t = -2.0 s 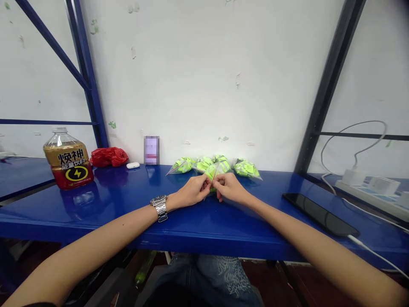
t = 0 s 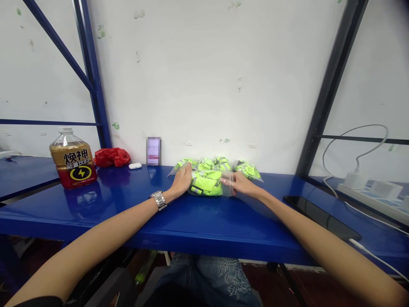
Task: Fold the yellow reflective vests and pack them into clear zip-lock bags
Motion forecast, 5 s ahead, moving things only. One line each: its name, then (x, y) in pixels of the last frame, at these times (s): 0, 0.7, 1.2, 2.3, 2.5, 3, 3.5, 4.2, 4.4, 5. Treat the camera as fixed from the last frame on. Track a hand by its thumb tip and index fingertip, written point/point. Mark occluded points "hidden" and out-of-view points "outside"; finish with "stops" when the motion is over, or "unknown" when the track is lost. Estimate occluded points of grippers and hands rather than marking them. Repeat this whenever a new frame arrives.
yellow reflective strap vest: (207, 183) (205, 183) (217, 179) (230, 184) (228, 184) (224, 184) (218, 171) (215, 172) (212, 171) (216, 182)
clear zip-lock bag: (210, 183) (206, 184) (188, 175) (160, 175) (156, 174) (165, 170) (160, 170) stops
left hand: (190, 163)/(195, 174) (188, 157)/(184, 174) (180, 151)/(178, 167) unknown
right hand: (219, 183)/(225, 189) (212, 186)/(220, 185) (232, 176)/(235, 178) (239, 175)/(246, 179) (238, 175)/(244, 180) (235, 173)/(236, 179) (236, 171)/(233, 164) (220, 186)/(220, 161) (221, 189)/(218, 180) (219, 186)/(210, 174)

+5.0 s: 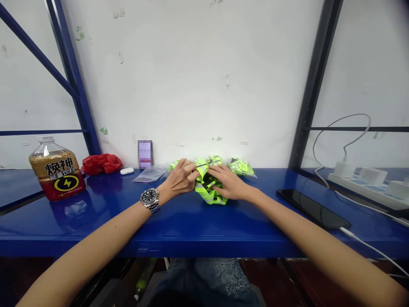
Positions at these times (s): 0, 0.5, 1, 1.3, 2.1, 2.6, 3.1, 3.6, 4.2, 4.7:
yellow reflective strap vest: (209, 182) (209, 181) (210, 177) (207, 170) (206, 171) (207, 166) (199, 167) (193, 179) (192, 173) (193, 175)
left hand: (190, 174)/(199, 178) (187, 172)/(197, 168) (214, 162)/(208, 155) (193, 173)/(195, 172) (175, 175)/(174, 183) (168, 170)/(167, 169) (181, 154)/(182, 152) (180, 155)/(184, 142) (206, 205)/(206, 183) (202, 192)/(202, 184)
right hand: (213, 186)/(202, 174) (218, 189)/(211, 175) (204, 156)/(215, 155) (238, 147)/(244, 146) (251, 158)/(249, 154) (252, 155)/(253, 152) (228, 181)/(220, 170) (206, 207)/(202, 194) (206, 204)/(201, 187) (211, 202)/(204, 186)

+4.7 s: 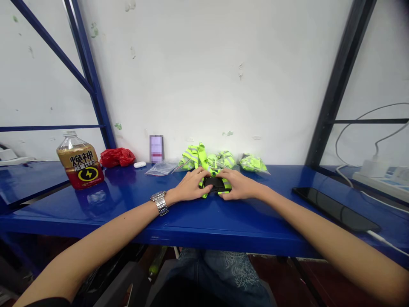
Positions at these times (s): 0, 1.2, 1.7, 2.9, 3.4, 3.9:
left hand: (212, 187)/(212, 178) (209, 193)/(209, 180) (204, 183)/(203, 168) (208, 189)/(210, 171) (212, 185)/(215, 169) (218, 182)/(221, 180)
right hand: (222, 196)/(215, 180) (228, 193)/(220, 178) (237, 183)/(234, 173) (232, 187)/(221, 171) (224, 186)/(217, 172) (222, 175)/(220, 169)

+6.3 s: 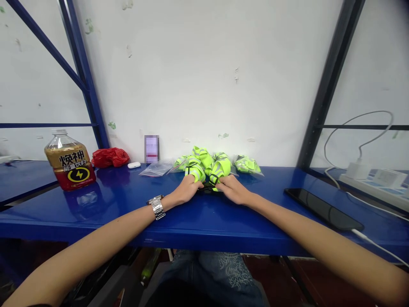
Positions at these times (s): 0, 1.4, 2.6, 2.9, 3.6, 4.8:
left hand: (203, 183)/(202, 188) (217, 186)/(203, 195) (210, 185)/(209, 189) (210, 188)/(205, 193) (211, 192)/(213, 181) (211, 184)/(210, 184)
right hand: (216, 184)/(225, 191) (214, 202)/(217, 200) (213, 194)/(199, 183) (210, 202)/(206, 191) (216, 191)/(216, 191) (215, 188)/(217, 187)

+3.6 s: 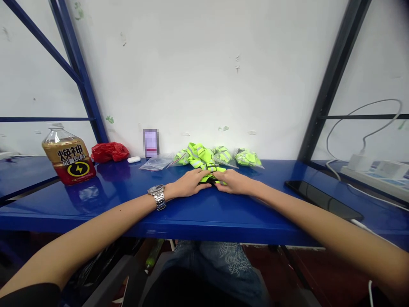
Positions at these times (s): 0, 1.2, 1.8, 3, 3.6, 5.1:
yellow reflective strap vest: (204, 164) (203, 163) (201, 164) (205, 170) (205, 172) (207, 178)
left hand: (210, 185)/(213, 174) (211, 177)/(210, 177) (206, 185)/(206, 179) (198, 178)/(203, 177) (197, 178)/(198, 182) (202, 187)/(201, 179)
right hand: (216, 184)/(216, 184) (215, 181)/(217, 180) (214, 180)/(217, 181) (220, 183)/(213, 175) (217, 175)/(223, 179) (213, 186)/(211, 177)

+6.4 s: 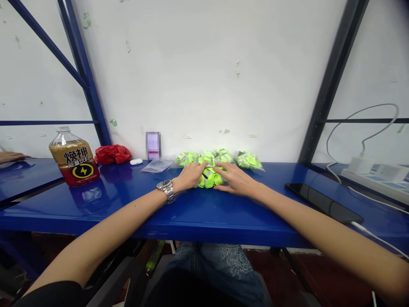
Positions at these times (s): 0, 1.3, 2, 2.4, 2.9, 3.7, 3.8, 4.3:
yellow reflective strap vest: (210, 177) (214, 181) (213, 179) (217, 176) (223, 162) (221, 164) (220, 162) (222, 166)
left hand: (201, 171)/(207, 166) (209, 175)/(209, 176) (213, 189)/(208, 183) (212, 179)/(213, 173) (222, 160)/(220, 149) (213, 151)/(223, 152) (214, 151)/(222, 151) (219, 151)/(225, 151)
right hand: (215, 187)/(211, 171) (215, 179)/(215, 175) (214, 193)/(213, 173) (214, 182)/(216, 170) (220, 165)/(223, 161) (230, 161)/(225, 152) (228, 161)/(228, 149) (229, 159)/(230, 160)

